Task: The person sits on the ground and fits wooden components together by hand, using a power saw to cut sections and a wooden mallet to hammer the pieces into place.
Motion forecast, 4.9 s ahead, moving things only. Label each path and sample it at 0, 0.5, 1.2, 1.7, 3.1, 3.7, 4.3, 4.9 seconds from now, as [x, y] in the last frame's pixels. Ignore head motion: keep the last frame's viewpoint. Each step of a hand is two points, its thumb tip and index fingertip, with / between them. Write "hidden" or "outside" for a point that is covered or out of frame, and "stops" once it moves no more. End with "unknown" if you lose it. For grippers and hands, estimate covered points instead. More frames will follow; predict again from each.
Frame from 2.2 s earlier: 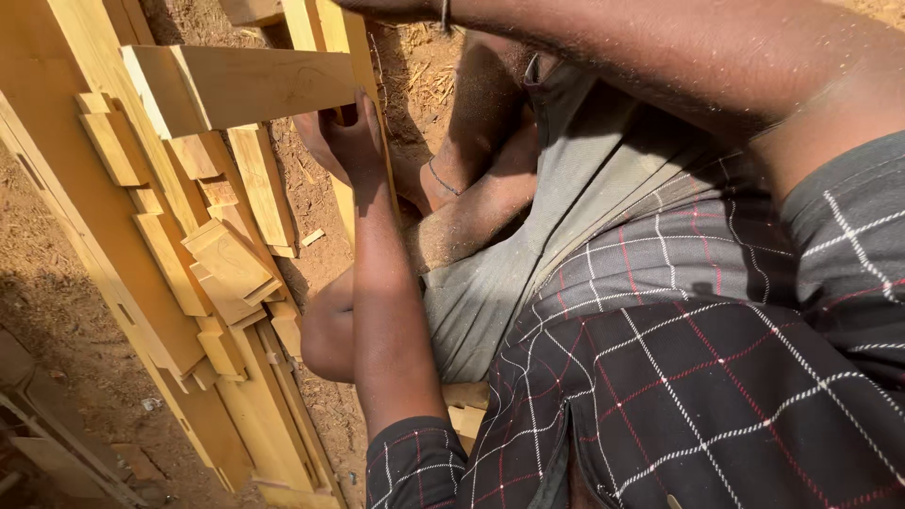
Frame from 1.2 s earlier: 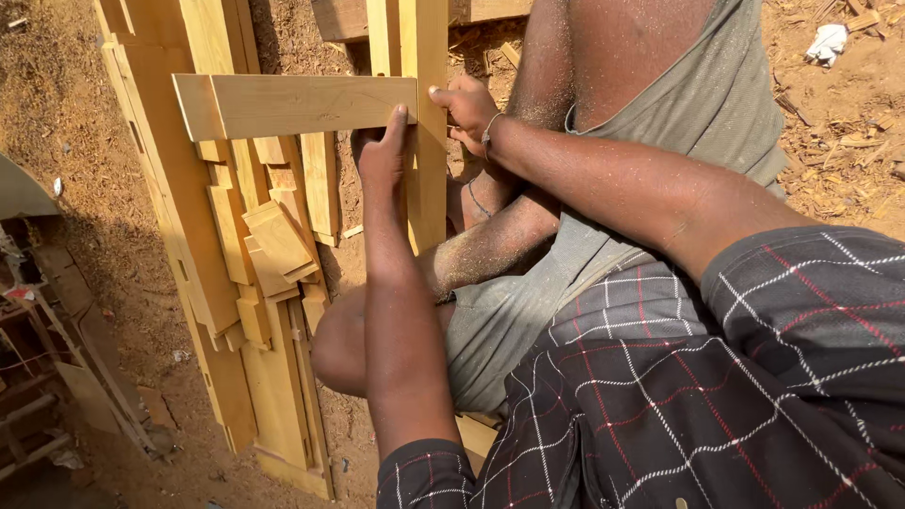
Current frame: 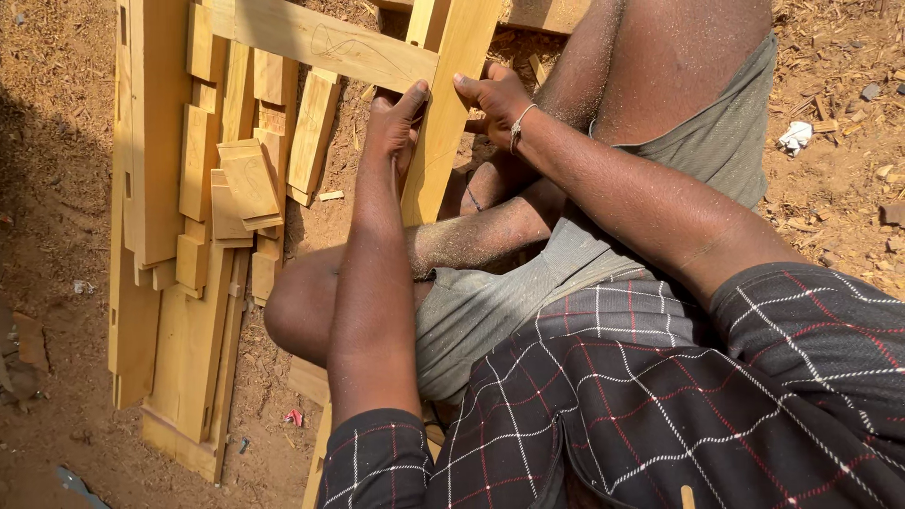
short wooden board with tenon ends: [322, 41] [324, 48] [337, 48] [392, 36] outside outside outside [410, 6]
long mortised wooden rail: [431, 163] [431, 169] [438, 172] [462, 17] [441, 91] [448, 160] outside outside
left hand: [424, 82]/[413, 93] [427, 86]/[421, 90] [427, 88]/[415, 109] [448, 75]/[419, 68] [454, 141]/[409, 110] [467, 103]/[425, 66] [425, 38]/[390, 32] [452, 53]/[416, 34]
right hand: [455, 75]/[460, 76] [453, 80]/[459, 79] [458, 77]/[460, 80] [463, 76]/[455, 77] outside outside [479, 46]/[474, 54] [475, 60]/[466, 52]

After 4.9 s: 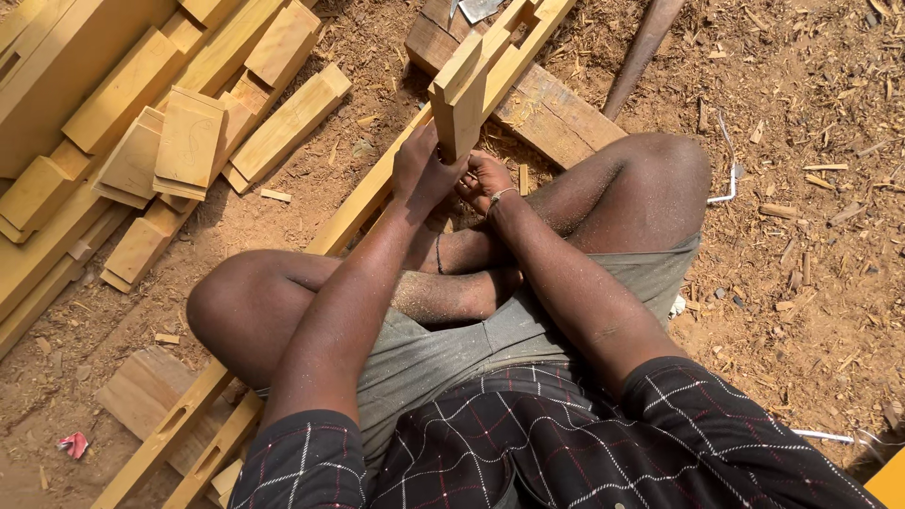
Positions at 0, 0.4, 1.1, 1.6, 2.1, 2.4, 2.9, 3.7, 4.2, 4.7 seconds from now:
short wooden board with tenon ends: [458, 102] [448, 100] [448, 99] [404, 109] [274, 131] [271, 142] [283, 141] [443, 120] [452, 124] [457, 124]
long mortised wooden rail: [495, 92] [495, 92] [495, 92] [495, 92] [495, 92] [495, 92] [495, 92] [495, 92] [325, 292] [377, 199]
long mortised wooden rail: [339, 230] [339, 230] [339, 230] [339, 230] [339, 230] [339, 230] [339, 230] [256, 304] [301, 282] [358, 195]
left hand: [467, 152]/[450, 122] [468, 150]/[450, 134] [469, 150]/[451, 131] [469, 147]/[451, 131] [390, 156]/[382, 146] [398, 160]/[386, 144] [405, 161]/[398, 147] [203, 335]/[153, 333] [260, 371]/[235, 322] [229, 424]/[174, 436]
right hand: [464, 160]/[460, 150] [461, 159]/[457, 150] [462, 158]/[455, 149] [472, 144]/[470, 136] [468, 139]/[430, 145] [505, 110]/[428, 149] [498, 117]/[435, 155] [443, 113]/[420, 115] [446, 115]/[440, 123] [451, 116]/[445, 122]

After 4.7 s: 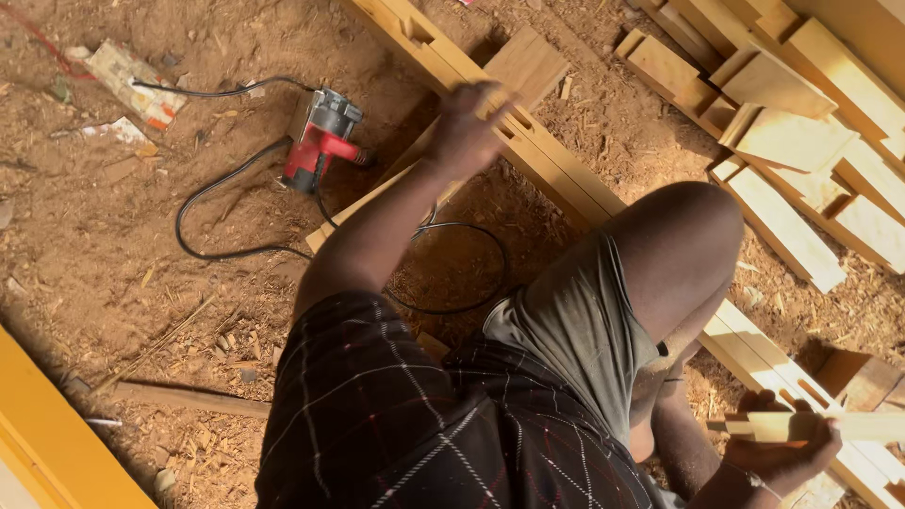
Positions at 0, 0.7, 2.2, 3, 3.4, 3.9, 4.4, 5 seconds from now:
short wooden board with tenon ends: [809, 427] [811, 479] outside [841, 442] [902, 355] [836, 318] [852, 338] [904, 354]
red corded power saw: [322, 140] [340, 142] [827, 398] outside [810, 407] [792, 383] [782, 389] [769, 408]
left hand: [498, 138]/[515, 96] [309, 145]/[309, 148] [767, 361]/[818, 354] [874, 473]/outside [867, 375]/[888, 337] [825, 350]/[815, 310] [830, 365]/[831, 316] [882, 393]/outside
right hand: [830, 431]/[802, 409] [856, 487]/[827, 464] [820, 503]/[829, 497] [792, 479]/[799, 463] [750, 454]/[761, 455] [773, 419]/[766, 421] [727, 397]/[719, 394] [727, 391]/[718, 380]

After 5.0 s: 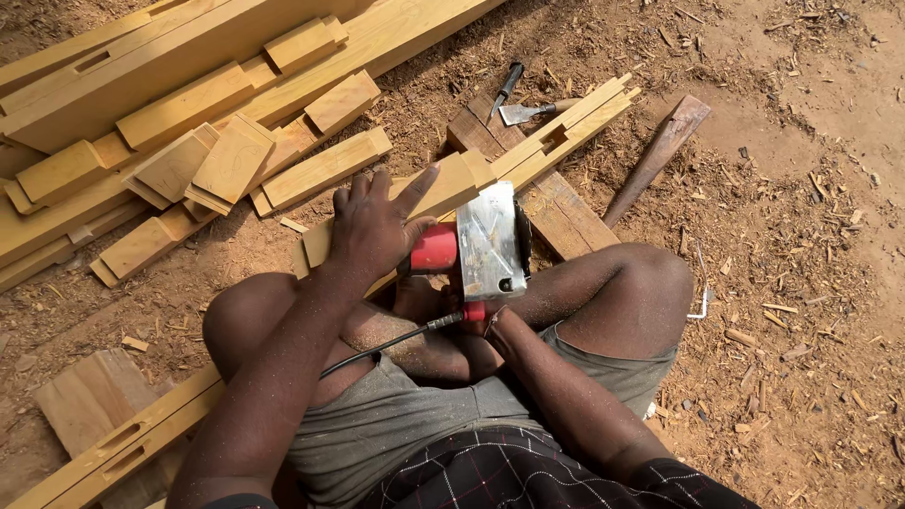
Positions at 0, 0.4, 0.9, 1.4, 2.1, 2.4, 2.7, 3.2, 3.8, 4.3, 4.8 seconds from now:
short wooden board with tenon ends: [396, 209] [387, 221] [395, 218] [426, 231] [422, 235] [424, 236] [428, 237] [415, 230] [429, 233] [406, 206] [401, 198]
red corded power saw: [477, 250] [455, 253] [458, 247] [474, 247] [472, 248] [474, 246] [476, 246] [473, 243] [472, 241] [456, 243] [453, 244]
left hand: [432, 225]/[434, 168] [421, 235]/[432, 187] [432, 224]/[437, 177] [457, 245]/[468, 188] [458, 246]/[469, 190] [461, 249]/[471, 192] [460, 255]/[474, 197] [444, 248]/[457, 191] [458, 251]/[470, 194] [425, 228]/[465, 192] [413, 222]/[459, 196]

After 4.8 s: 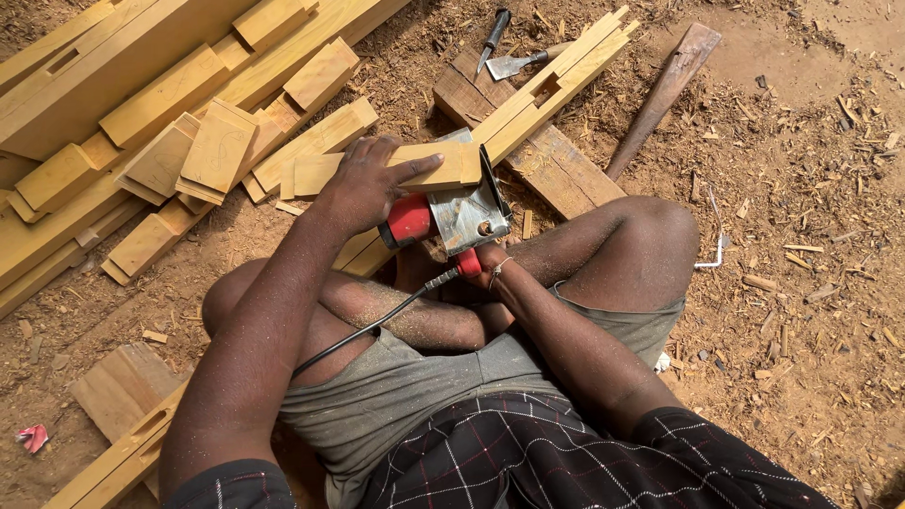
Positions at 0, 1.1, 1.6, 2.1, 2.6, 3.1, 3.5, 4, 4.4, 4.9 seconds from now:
short wooden board with tenon ends: [382, 170] [368, 166] [360, 167] [355, 164] [350, 166] [318, 192] [234, 317] [244, 311] [369, 168] [420, 195]
red corded power saw: [452, 212] [445, 215] [444, 217] [441, 220] [442, 218] [433, 222] [447, 201] [451, 203] [455, 203] [470, 209]
left hand: [397, 194]/[441, 161] [385, 198]/[424, 163] [373, 186]/[421, 161] [367, 182]/[415, 165] [379, 185]/[417, 157] [342, 171]/[325, 102] [221, 289]/[184, 257] [228, 325]/[244, 252] [378, 196]/[380, 139] [438, 213]/[448, 162]

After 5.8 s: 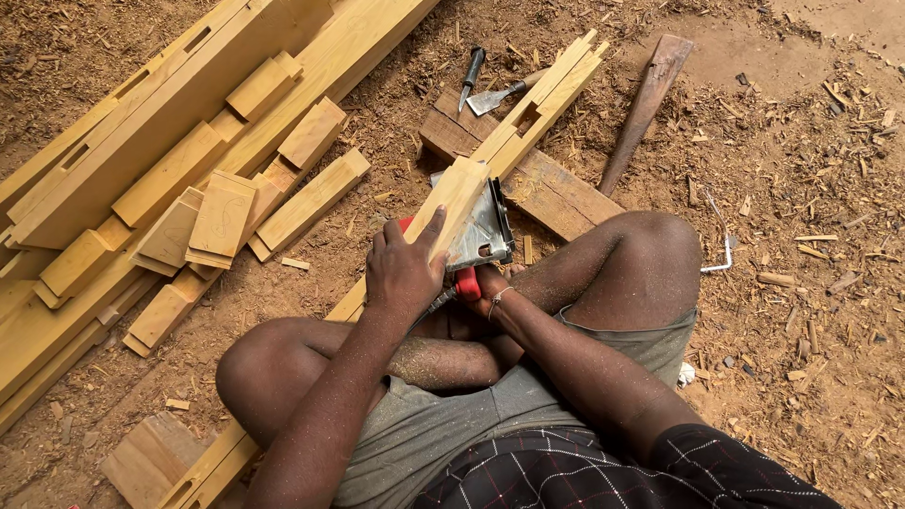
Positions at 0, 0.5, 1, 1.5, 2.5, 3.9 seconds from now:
short wooden board with tenon ends: [420, 238] [419, 242] [416, 236] [403, 225] [400, 220] [391, 201]
left hand: [443, 260]/[440, 207] [441, 264]/[440, 211] [436, 265]/[438, 212] [411, 256]/[427, 209] [409, 243]/[422, 199] [378, 222]/[406, 188]
right hand: [466, 250]/[449, 256] [466, 248]/[447, 251] [464, 254]/[450, 253] [468, 255]/[458, 262] [469, 260]/[460, 266] [476, 263]/[467, 268]

